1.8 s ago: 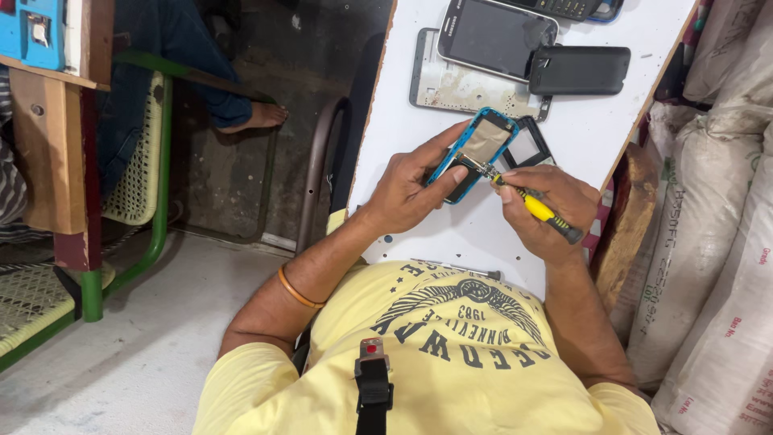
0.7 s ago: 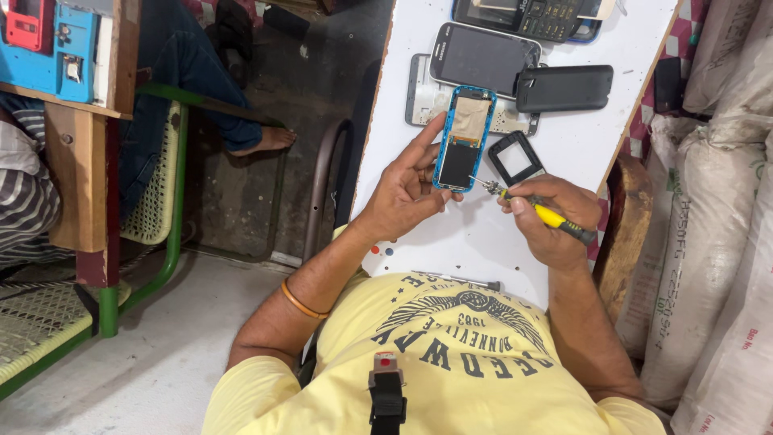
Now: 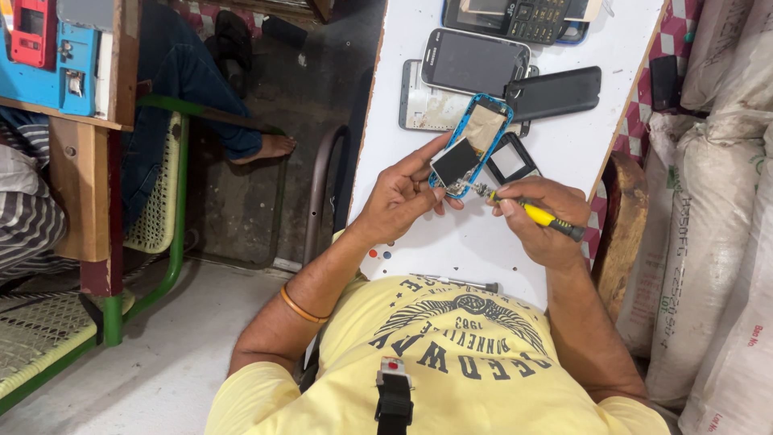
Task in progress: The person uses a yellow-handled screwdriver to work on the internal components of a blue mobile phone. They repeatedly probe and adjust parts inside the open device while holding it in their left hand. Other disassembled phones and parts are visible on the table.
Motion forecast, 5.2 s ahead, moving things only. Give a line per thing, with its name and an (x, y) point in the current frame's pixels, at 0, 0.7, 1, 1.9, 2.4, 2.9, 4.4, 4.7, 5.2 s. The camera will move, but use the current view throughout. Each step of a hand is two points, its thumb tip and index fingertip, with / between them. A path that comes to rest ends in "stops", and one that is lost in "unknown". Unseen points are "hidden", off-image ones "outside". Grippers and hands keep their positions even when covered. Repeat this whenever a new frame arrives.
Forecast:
blue mobile phone: (471, 145) (468, 148) (469, 149) (466, 159) (473, 168) (471, 172) (458, 159) stops
yellow-handled screwdriver: (530, 211) (553, 196) (557, 198) (567, 212) (531, 198) (520, 206) (500, 221) (509, 220) (508, 221)
left hand: (444, 192)/(449, 134) (443, 197)/(443, 130) (444, 196)/(447, 132) (448, 204)/(451, 152) (453, 218)/(454, 172) (460, 194)/(460, 172) (450, 181)/(452, 155) stops
right hand: (505, 201)/(503, 192) (531, 180)/(535, 170) (536, 184)/(541, 171) (545, 195)/(543, 183) (499, 201)/(508, 172) (488, 205)/(497, 179) (483, 213)/(484, 197) (491, 210)/(490, 194) (489, 212)/(488, 197)

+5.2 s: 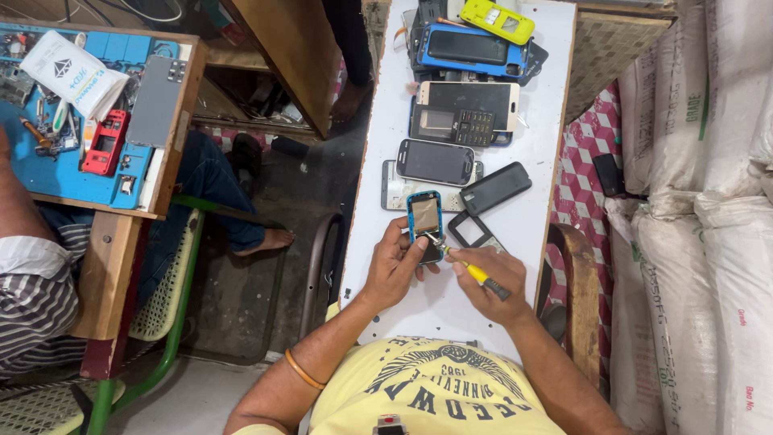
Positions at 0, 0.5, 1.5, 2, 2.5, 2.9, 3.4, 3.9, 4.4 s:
blue mobile phone: (426, 226) (420, 224) (421, 224) (416, 227) (419, 237) (425, 247) stops
yellow-handled screwdriver: (473, 271) (475, 269) (496, 177) (484, 206) (453, 221) (455, 232) stops
black phone back cover: (495, 188) (495, 188) (468, 162) (451, 155) stops
left hand: (422, 242)/(424, 221) (417, 239)/(418, 221) (420, 243)/(418, 214) (408, 231)/(420, 215) (409, 234)/(421, 233) (417, 234)/(432, 236) (418, 239)/(432, 235) stops
right hand: (457, 264)/(454, 251) (460, 263)/(457, 250) (483, 166)/(484, 163) (461, 206)/(469, 192) (429, 227)/(437, 213) (434, 238)/(436, 226) stops

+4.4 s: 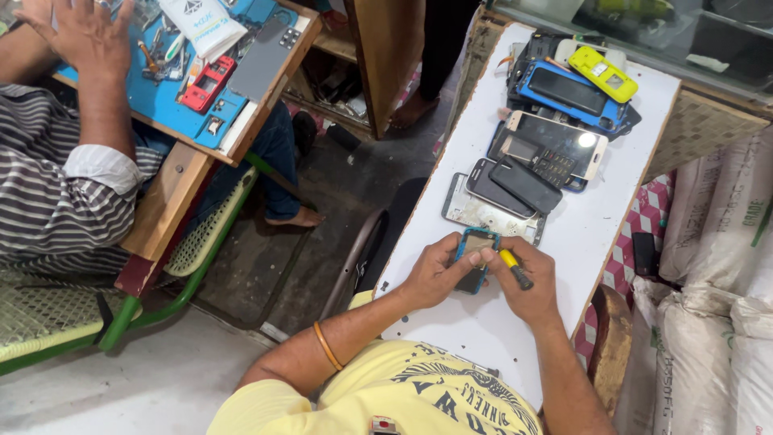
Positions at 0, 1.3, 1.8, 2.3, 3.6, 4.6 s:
blue mobile phone: (473, 260) (486, 246) (508, 235) (498, 237) (481, 212) (477, 212)
yellow-handled screwdriver: (507, 257) (516, 255) (527, 255) (528, 246) (512, 267) (506, 274)
left hand: (475, 257)/(481, 254) (481, 249)/(484, 247) (496, 255)/(516, 229) (476, 236)/(487, 225) (466, 221)/(473, 209) (463, 219)/(469, 207)
right hand: (487, 252)/(489, 248) (499, 249)/(501, 241) (505, 250)/(514, 232) (507, 244)/(510, 234) (507, 265)/(506, 246) (497, 264)/(493, 249)

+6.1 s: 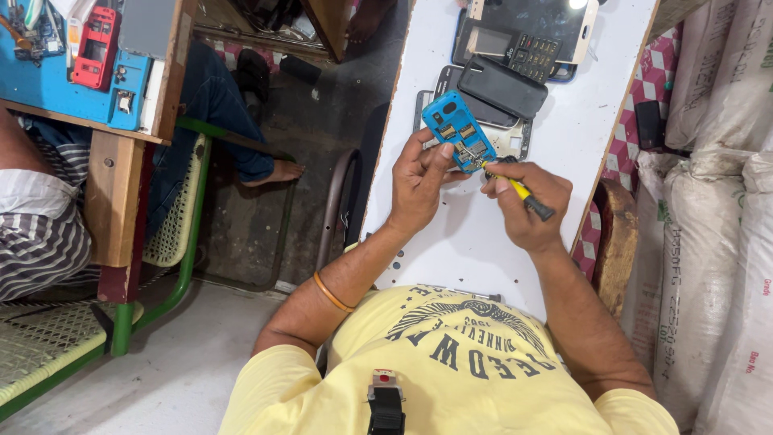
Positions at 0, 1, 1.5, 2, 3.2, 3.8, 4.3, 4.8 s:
blue mobile phone: (459, 133) (454, 127) (459, 128) (456, 127) (463, 129) (464, 132) (463, 135) (469, 147)
yellow-handled screwdriver: (516, 186) (509, 191) (506, 189) (516, 180) (523, 183) (519, 189) (528, 152) (512, 160)
left hand: (445, 151)/(448, 126) (443, 148)/(441, 123) (450, 152)/(446, 120) (446, 149)/(443, 116) (451, 154)/(449, 121) (450, 152)/(450, 120) (452, 152)/(452, 125) (460, 163)/(460, 136)
right hand: (501, 178)/(492, 167) (495, 183)/(493, 164) (491, 180)/(484, 164) (502, 173)/(492, 161) (511, 171)/(500, 162) (507, 179)/(497, 165) (511, 154)/(510, 138) (485, 164)/(491, 141)

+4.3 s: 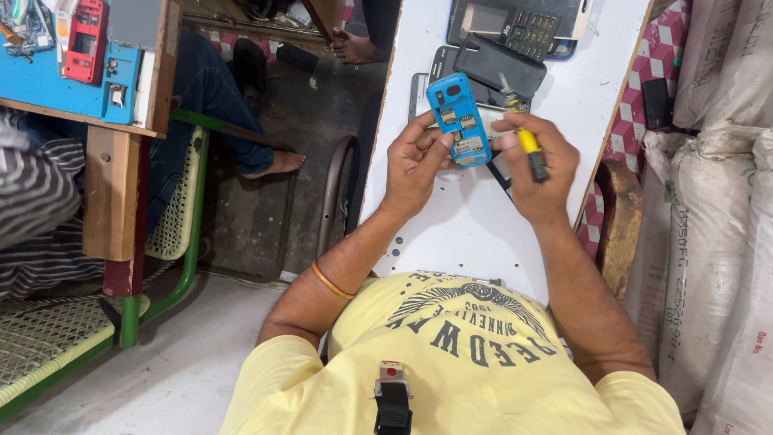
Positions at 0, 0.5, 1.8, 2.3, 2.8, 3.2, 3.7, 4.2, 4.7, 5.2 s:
blue mobile phone: (459, 120) (464, 132) (520, 124) (521, 136) (511, 126) (515, 130) (485, 142) (471, 136) (471, 135) (478, 137)
yellow-handled screwdriver: (525, 135) (509, 144) (551, 145) (551, 156) (544, 145) (550, 148) (520, 155) (513, 185) stops
right hand: (508, 137)/(507, 121) (481, 149)/(487, 125) (528, 143)/(536, 123) (524, 150)/(532, 132) (524, 144)/(532, 123) (526, 146)/(532, 125) (502, 153)/(506, 131) (506, 178)/(498, 161) (507, 171)/(496, 159) (509, 171)/(499, 158)

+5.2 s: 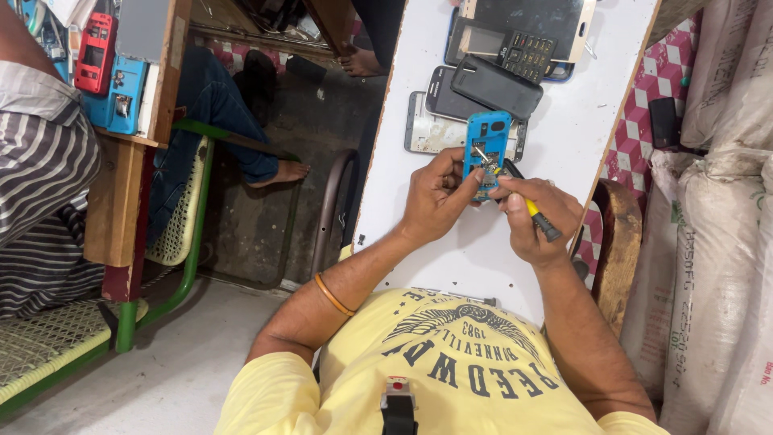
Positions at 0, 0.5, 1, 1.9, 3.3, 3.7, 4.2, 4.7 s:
blue mobile phone: (486, 155) (473, 149) (469, 146) (472, 148) (468, 133) stops
yellow-handled screwdriver: (524, 202) (526, 201) (532, 202) (555, 186) (544, 185) (549, 183) (556, 179) (543, 185)
left hand: (478, 174)/(479, 157) (470, 167)/(470, 152) (468, 164)/(466, 152) (466, 166)/(468, 141) (473, 170)/(452, 121) stops
right hand: (516, 191)/(506, 178) (520, 192)/(509, 179) (526, 189)/(513, 179) (544, 183)/(538, 165) (536, 184)/(532, 172) (540, 180)/(536, 172) (543, 176)/(539, 170) (536, 179)/(537, 173)

